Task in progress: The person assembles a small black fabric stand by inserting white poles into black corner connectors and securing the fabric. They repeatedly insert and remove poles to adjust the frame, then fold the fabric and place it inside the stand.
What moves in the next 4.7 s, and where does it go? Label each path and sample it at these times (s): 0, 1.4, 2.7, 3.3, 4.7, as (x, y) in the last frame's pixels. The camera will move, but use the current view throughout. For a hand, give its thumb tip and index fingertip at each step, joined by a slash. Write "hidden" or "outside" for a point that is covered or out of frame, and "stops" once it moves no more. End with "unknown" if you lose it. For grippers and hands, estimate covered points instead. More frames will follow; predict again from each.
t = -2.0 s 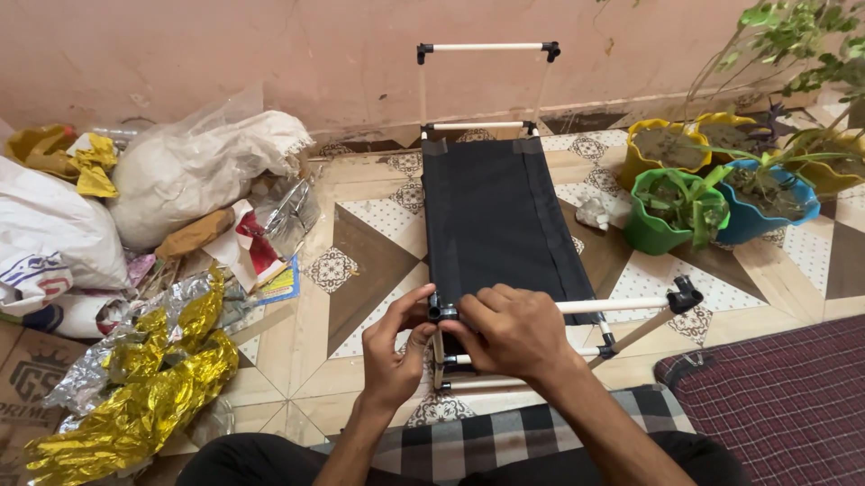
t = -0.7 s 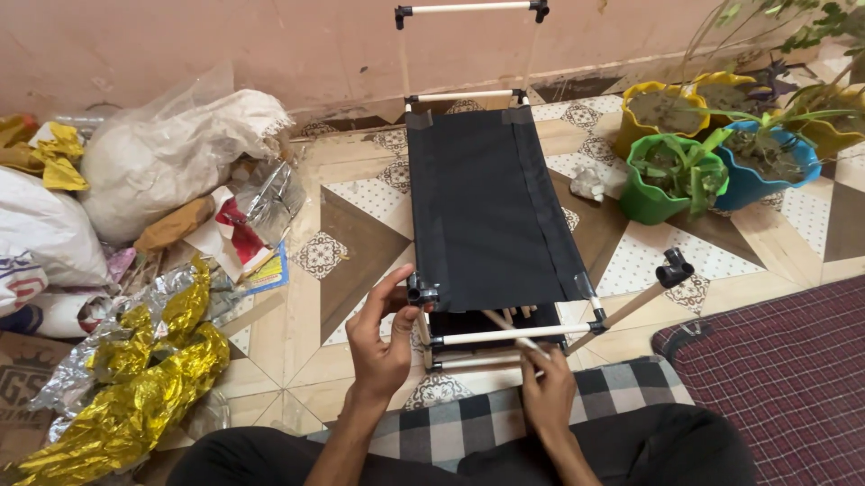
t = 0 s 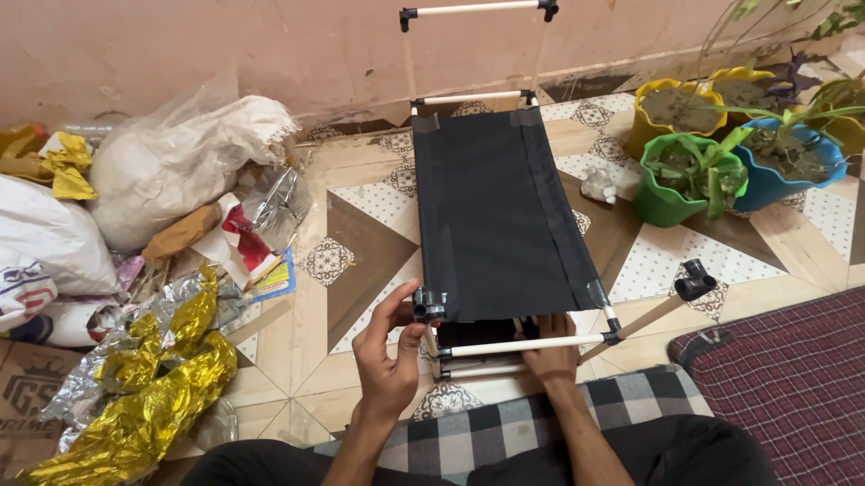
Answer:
black corner connector: (695, 281) (686, 277) (686, 305) (673, 308) (653, 305)
left hand: (423, 316)/(416, 282) (416, 314)/(410, 280) (407, 311)/(447, 302) (410, 310)/(438, 316) (412, 314)/(441, 309)
right hand: (518, 336)/(540, 304) (686, 293)/(644, 280) (696, 316)/(649, 305) (680, 326)/(639, 309) (654, 321)/(626, 302)

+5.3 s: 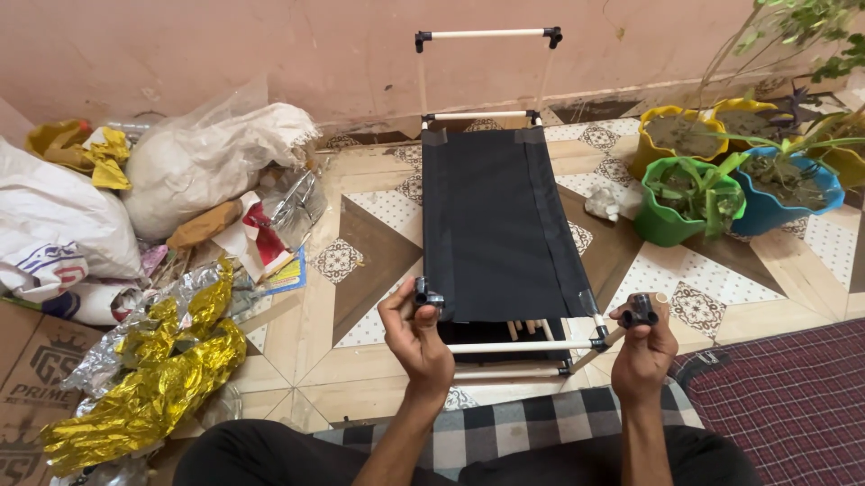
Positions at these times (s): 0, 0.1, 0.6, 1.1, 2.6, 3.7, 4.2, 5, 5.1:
black corner connector: (427, 294) (428, 296) (433, 301) (432, 301) (421, 291) (371, 287) (453, 358) (381, 341) (373, 339)
black corner connector: (639, 311) (638, 312) (638, 311) (638, 311) (625, 312) (669, 326) (495, 349) (488, 361) (484, 366)
white upright pole: hidden hidden hidden hidden (421, 334) (448, 309) (487, 379) (465, 374) (462, 371)
left hand: (424, 305)/(415, 284) (421, 307)/(415, 286) (412, 301)/(439, 288) (423, 314)/(449, 273) (431, 296)/(418, 269) (373, 306)/(356, 261) (473, 361)/(465, 346) (441, 331)/(442, 360) (438, 335)/(439, 359)
right hand: (643, 329)/(624, 309) (643, 331)/(623, 310) (644, 330)/(623, 308) (643, 329)/(621, 310) (626, 325)/(605, 318) (667, 330)/(652, 311) (505, 357)/(490, 364) (484, 369)/(499, 361) (482, 369)/(495, 364)

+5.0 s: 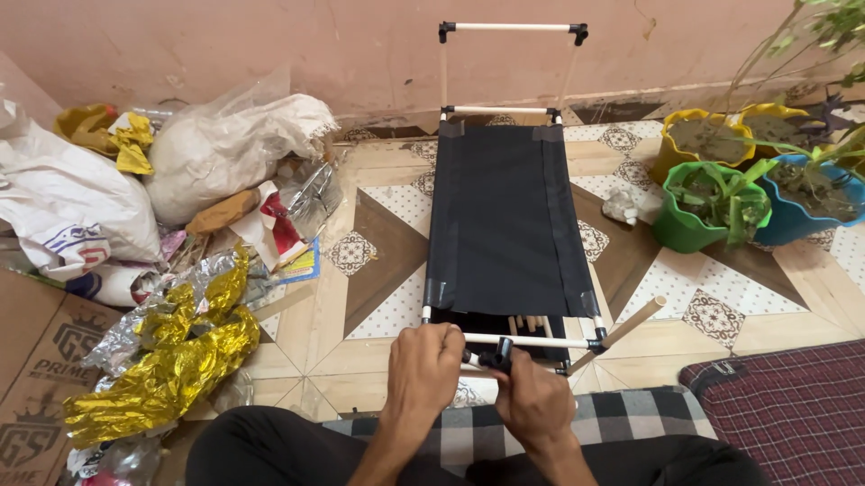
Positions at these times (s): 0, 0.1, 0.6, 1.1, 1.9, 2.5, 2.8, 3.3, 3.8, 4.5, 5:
black fabric stand with white poles: (506, 224) (506, 224) (506, 224) (506, 224) (506, 224) (506, 224) (506, 224) (506, 224) (510, 219) (467, 229) (493, 249)
black corner connector: (394, 329) (386, 326) (349, 316) (485, 350) (484, 355) hidden hidden hidden hidden hidden hidden
black corner connector: (499, 355) (495, 360) (535, 339) (511, 345) hidden hidden hidden hidden hidden hidden hidden
white upright pole: (476, 367) (473, 364) (527, 366) (525, 382) (517, 405) (538, 345) (541, 340) hidden hidden hidden hidden
white crossbar with black end connectors: (512, 27) (512, 27) (512, 27) (512, 27) (512, 27) (512, 27) (512, 27) (512, 27) (513, 27) (533, 38) (661, 89)
left hand: (454, 323)/(453, 352) (450, 326)/(450, 350) (336, 290)/(359, 314) (522, 353)/(518, 336) (478, 336)/(486, 341) (491, 312)/(489, 303) (476, 326)/(477, 315) (489, 338)/(487, 330) (503, 339)/(520, 337) (394, 318)/(409, 318) (358, 285)/(370, 293)
right hand: (495, 363)/(510, 356) (492, 363)/(506, 359) (544, 346)/(520, 348) (538, 344)/(513, 384) (537, 410)/(527, 423) (541, 348)/(535, 348) (542, 347)/(544, 335) (535, 335)/(546, 330) (607, 379)/(608, 398) (507, 361)/(493, 353) (500, 369)/(486, 348)

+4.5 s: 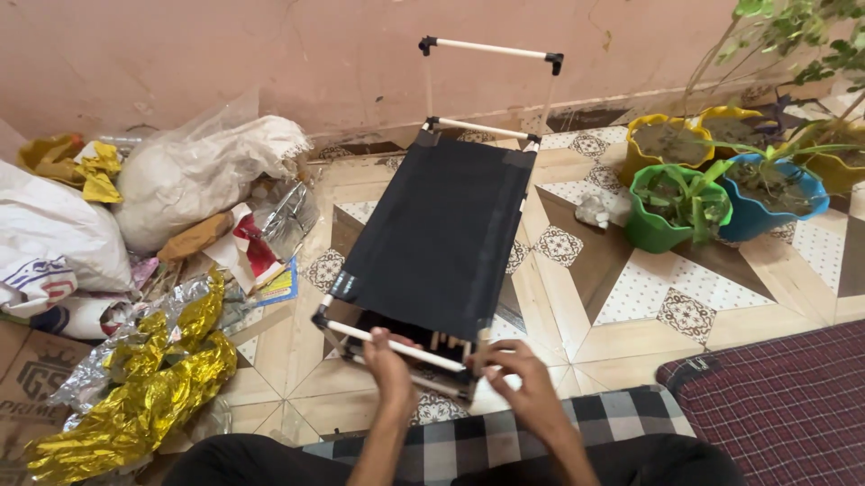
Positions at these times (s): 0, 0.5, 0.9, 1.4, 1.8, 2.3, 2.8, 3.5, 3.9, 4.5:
black fabric stand with white poles: (439, 240) (468, 258) (465, 258) (440, 272) (427, 286) (425, 291) (418, 296) (418, 293) (410, 296) (399, 303)
white crossbar with black end connectors: (492, 50) (620, 95) (663, 122) (647, 162) (652, 213) (652, 212) (649, 199) (644, 204) (641, 199) (633, 196)
left hand: (374, 332)/(390, 330) (337, 300)/(350, 307) (243, 274)/(233, 271) (233, 326)/(222, 321) (436, 348)/(432, 342) (646, 356)/(636, 338) (696, 287)/(695, 279) (723, 321)/(687, 309) (726, 294)/(691, 310) (714, 293)/(678, 306)
right hand: (487, 369)/(474, 362) (479, 378)/(466, 358) (703, 305)/(693, 295) (689, 248)/(659, 254) (686, 323)/(653, 305) (692, 322)/(657, 305) (692, 325)/(656, 313) (683, 328)/(651, 297) (659, 315)/(683, 292) (658, 315)/(652, 292)

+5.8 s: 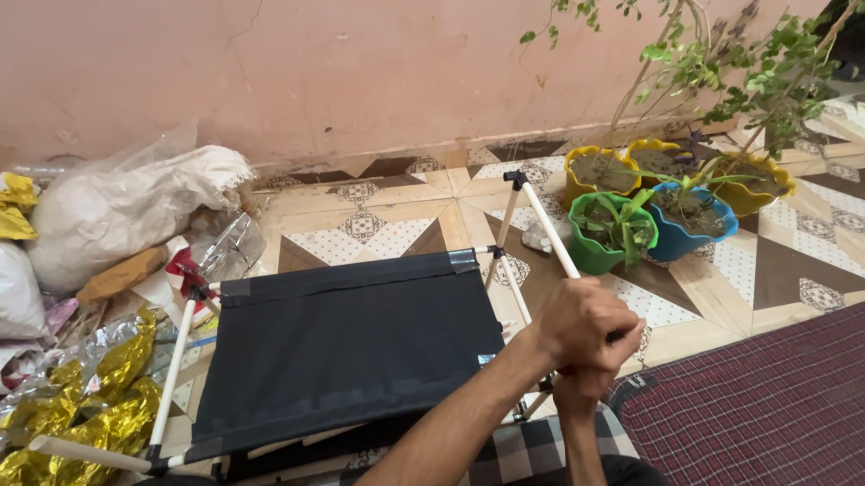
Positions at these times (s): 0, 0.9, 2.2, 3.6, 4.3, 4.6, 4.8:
black fabric stand with white poles: (349, 351) (356, 351) (354, 355) (401, 281) (414, 278) stops
white crossbar with black end connectors: (557, 243) (559, 250) (559, 254) (455, 352) (433, 364) stops
left hand: (638, 325)/(623, 336) (512, 388)/(519, 408) (446, 422)/(435, 394) (325, 394)/(355, 396) (296, 384)/(321, 376) stops
right hand: (592, 337)/(626, 310) (594, 331)/(589, 343) (610, 327)/(590, 339) (611, 348)/(583, 317) (570, 372)/(542, 368) stops

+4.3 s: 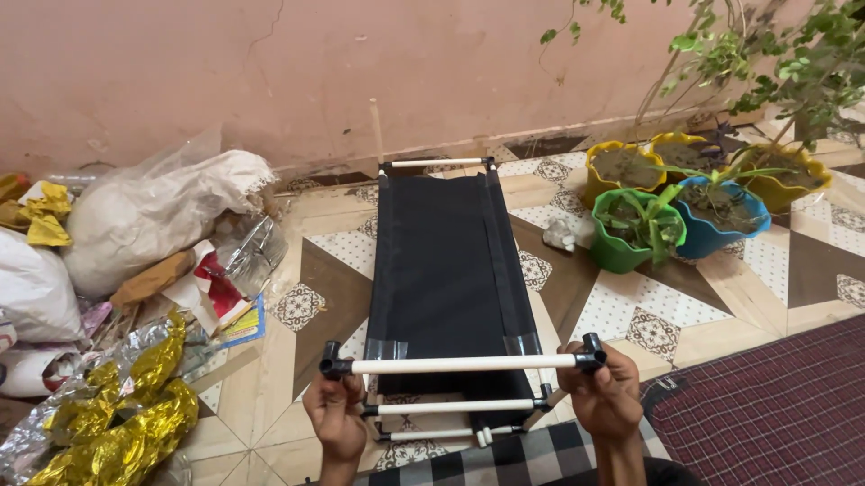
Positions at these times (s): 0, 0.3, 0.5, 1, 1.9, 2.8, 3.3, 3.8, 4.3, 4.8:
black fabric stand with white poles: (443, 277) (443, 281) (442, 282) (446, 283) (442, 284) (447, 286) (457, 287) (457, 288) (450, 281) (431, 275)
white crossbar with black end connectors: (464, 363) (465, 364) (465, 364) (464, 363) (470, 363) (538, 347) (586, 352) (581, 344) (582, 331) (575, 299)
left hand: (327, 381)/(350, 375) (328, 379)/(355, 378) (328, 379)/(354, 378) (326, 377)/(350, 378) (333, 385)/(355, 382) (409, 386)/(419, 368) (427, 414)/(427, 382) (478, 403)/(489, 376) (500, 391)/(502, 365) (526, 376)/(518, 350)
right hand: (606, 372)/(576, 368) (604, 373)/(571, 364) (602, 374)/(572, 371) (600, 374)/(569, 365) (590, 357)/(585, 349) (599, 400)/(643, 396) (456, 396)/(456, 373) (465, 408)/(459, 394) (457, 403)/(452, 399) (500, 383)/(492, 370)

